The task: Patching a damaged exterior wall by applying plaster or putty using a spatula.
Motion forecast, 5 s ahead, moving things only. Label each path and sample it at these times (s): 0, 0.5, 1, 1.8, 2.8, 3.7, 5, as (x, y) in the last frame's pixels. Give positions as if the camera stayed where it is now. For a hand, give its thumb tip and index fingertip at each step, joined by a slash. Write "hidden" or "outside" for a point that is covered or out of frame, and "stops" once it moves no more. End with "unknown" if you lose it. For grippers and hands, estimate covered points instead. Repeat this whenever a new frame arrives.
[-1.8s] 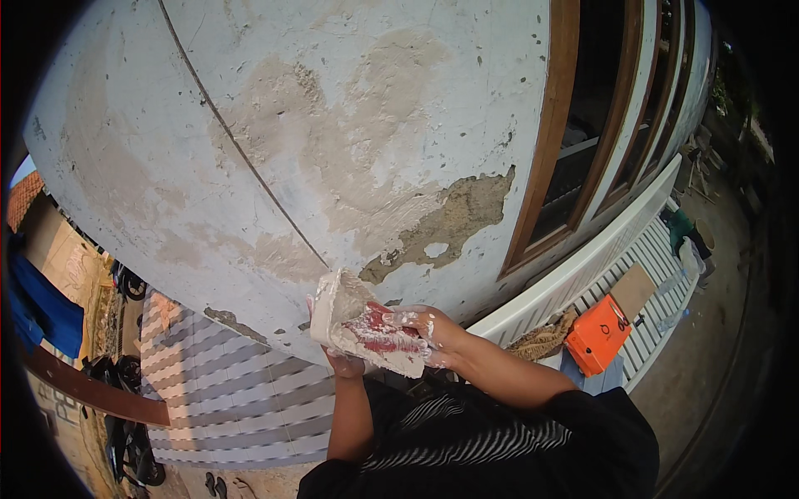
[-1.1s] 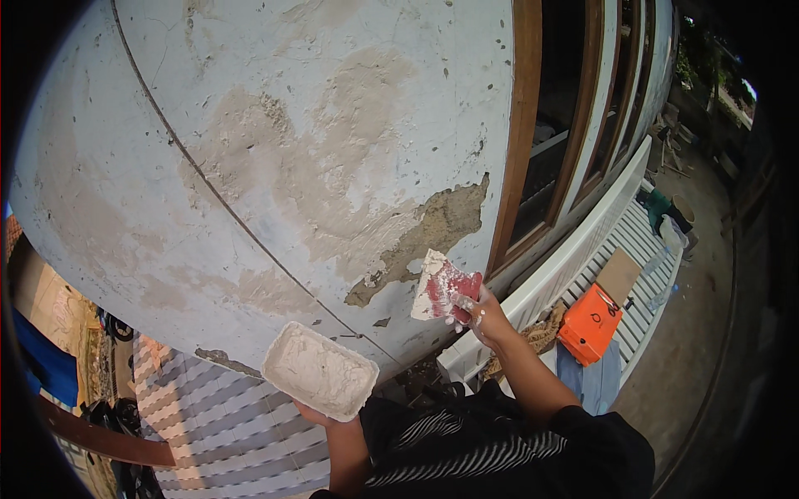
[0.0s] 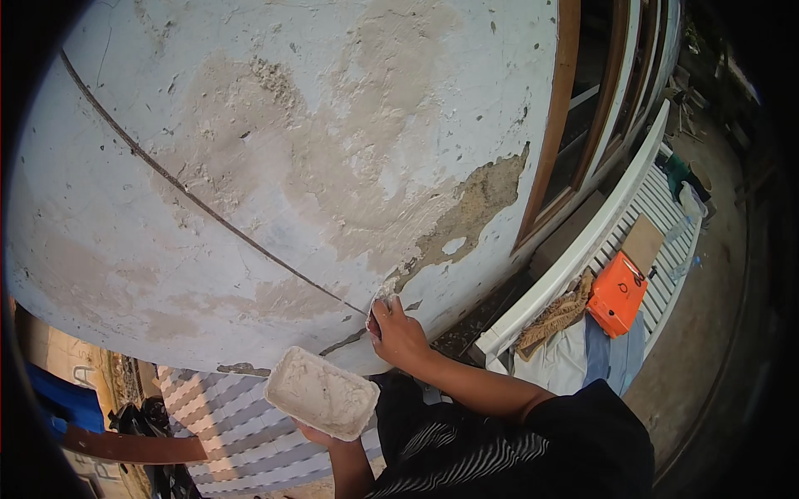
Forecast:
white plastic tub of plaster: (331, 392) (328, 399) (328, 413) (338, 416) hidden (337, 394) (343, 421)
red putty spatula: (378, 308) (390, 319) (356, 332) (377, 349) (428, 368) (414, 397) (415, 400)
right hand: (376, 336)/(379, 310) (395, 350)/(400, 330) (364, 354)/(364, 332) (392, 370)/(390, 355) (436, 347)/(432, 338) (411, 378)/(394, 363) (407, 383)/(390, 376)

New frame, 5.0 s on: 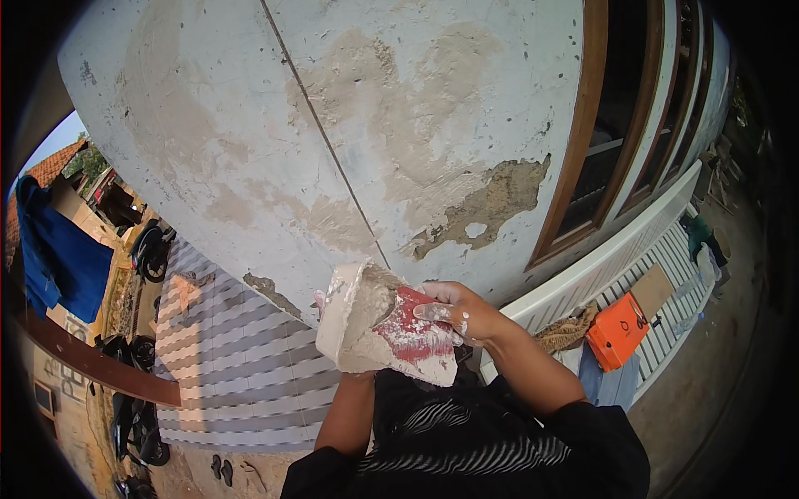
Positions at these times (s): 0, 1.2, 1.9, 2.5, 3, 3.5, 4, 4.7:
white plastic tub of plaster: (355, 318) (342, 300) (316, 325) (305, 340) (314, 339) (319, 340) stops
red putty spatula: (417, 332) (401, 292) (444, 275) (404, 260) (430, 254) (420, 265) (399, 252) (420, 250)
left hand: (308, 311)/(350, 269) (313, 337)/(312, 294) (282, 351)/(280, 318) (272, 364)/(276, 329) (279, 360)/(284, 326) (283, 361)/(289, 328) stops
right hand: (415, 311)/(401, 306) (416, 269)/(401, 267) (449, 290)/(453, 270) (393, 281)/(405, 270) (420, 270)/(434, 258) (417, 287)/(428, 274) (384, 266)/(404, 244) (412, 266)/(419, 255)

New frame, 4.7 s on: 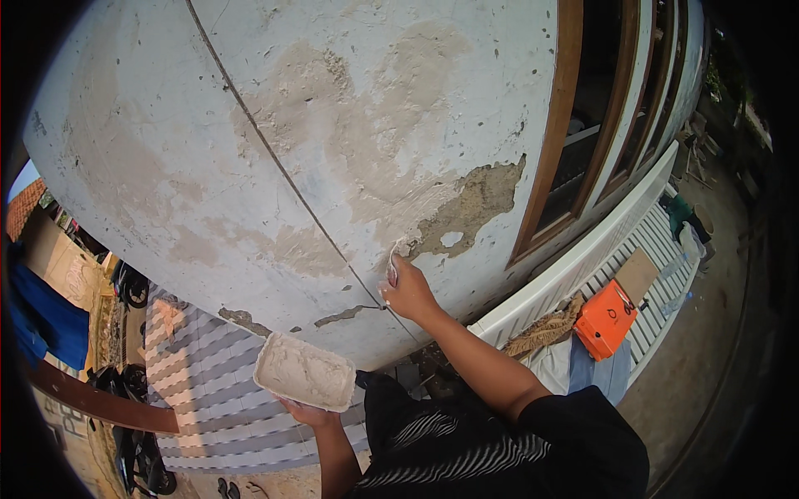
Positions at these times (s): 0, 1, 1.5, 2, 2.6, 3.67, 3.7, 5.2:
white plastic tub of plaster: (305, 372) (307, 373) (314, 372) (315, 373) (311, 377) (315, 374) (315, 374) (329, 355)
red putty spatula: (393, 266) (435, 254) (405, 244) (435, 235) (435, 252) (389, 231) (383, 236) (396, 341)
left hand: (272, 395)/(274, 362) (276, 398)/(276, 365) (280, 394)/(284, 361) (281, 395)/(285, 362) (279, 402)/(280, 367) (280, 398)/(284, 361) (280, 398)/(284, 361) (297, 385)/(303, 339)
right hand: (387, 284)/(393, 271) (438, 270)/(438, 257) (397, 259)/(411, 246) (427, 257)/(439, 240) (429, 273)/(442, 256) (388, 258)/(402, 233) (380, 269)/(392, 241) (414, 334)/(402, 306)

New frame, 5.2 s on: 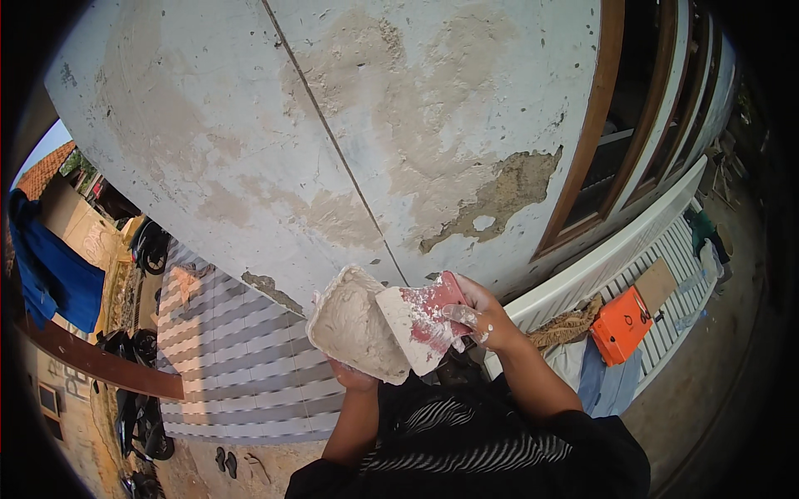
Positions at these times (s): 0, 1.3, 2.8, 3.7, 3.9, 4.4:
white plastic tub of plaster: (353, 326) (388, 328) (368, 313) (373, 315) (368, 322) (365, 327)
red putty spatula: (424, 317) (419, 291) (412, 303) (432, 301) (474, 245) (483, 190)
left hand: (317, 353)/(329, 307) (345, 326)/(374, 299) (338, 331)/(346, 287) (330, 334)/(345, 295) (323, 339)/(334, 301) (320, 344)/(332, 307)
right hand: (444, 311)/(433, 283) (425, 301)/(416, 268) (423, 298)/(408, 266) (450, 286)/(430, 265) (493, 248)/(490, 226) (478, 202)/(494, 182)

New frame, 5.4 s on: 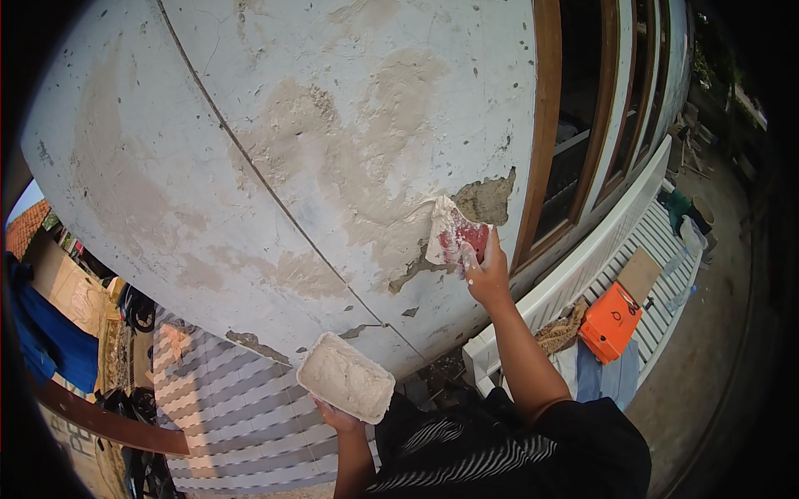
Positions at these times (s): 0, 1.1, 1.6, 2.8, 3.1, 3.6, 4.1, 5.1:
white plastic tub of plaster: (346, 377) (344, 382) hidden (348, 382) (344, 387) (332, 397) (337, 391) (339, 389)
red putty spatula: (454, 235) (416, 246) (435, 243) (439, 301) (408, 305) (384, 308) (400, 302) (375, 322)
right hand: (466, 247)/(473, 234) (418, 264)/(433, 248) (442, 261)/(455, 244) (447, 309)/(458, 299) (408, 323)/(420, 313) (385, 330)/(386, 315) (409, 323)/(411, 310) (388, 337)/(383, 322)

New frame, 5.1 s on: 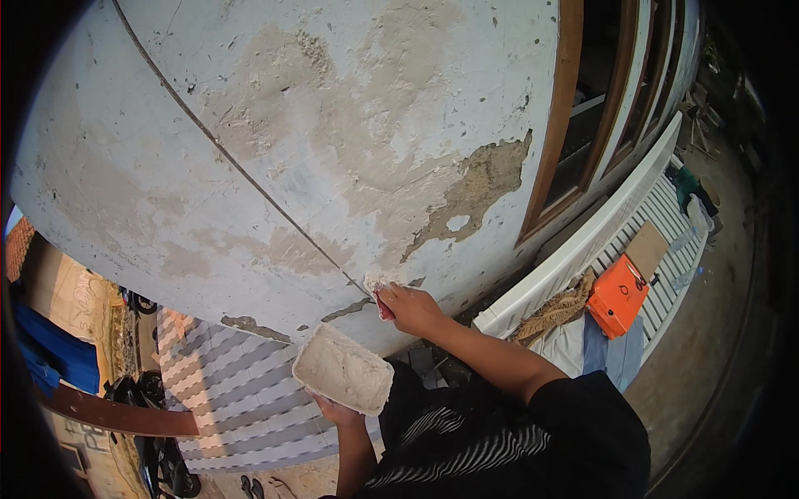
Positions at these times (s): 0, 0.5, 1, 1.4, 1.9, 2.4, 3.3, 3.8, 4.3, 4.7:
white plastic tub of plaster: (343, 369) (346, 368) (345, 368) (350, 366) (350, 363) (352, 364) (355, 363) stops
red putty spatula: (380, 294) (413, 277) (407, 270) (439, 268) (433, 255) (421, 256) (453, 261) (441, 252) (429, 237) (463, 252)
left hand: (304, 392)/(312, 356) (308, 391)/(313, 356) (306, 393)/(315, 356) (312, 388)/(315, 353) (334, 385)/(318, 355) (327, 387)/(318, 354) (316, 382)/(323, 349) (320, 386)/(323, 352) (316, 384)/(325, 348) (323, 385)/(325, 352)
right hand: (394, 310)/(388, 294) (417, 293)/(423, 281) (413, 279)/(419, 261) (441, 280)/(443, 266) (441, 271)/(446, 252) (431, 271)/(428, 253) (458, 275)/(453, 264) (445, 267)/(441, 259) (430, 245)/(426, 242) (460, 268)/(465, 255)

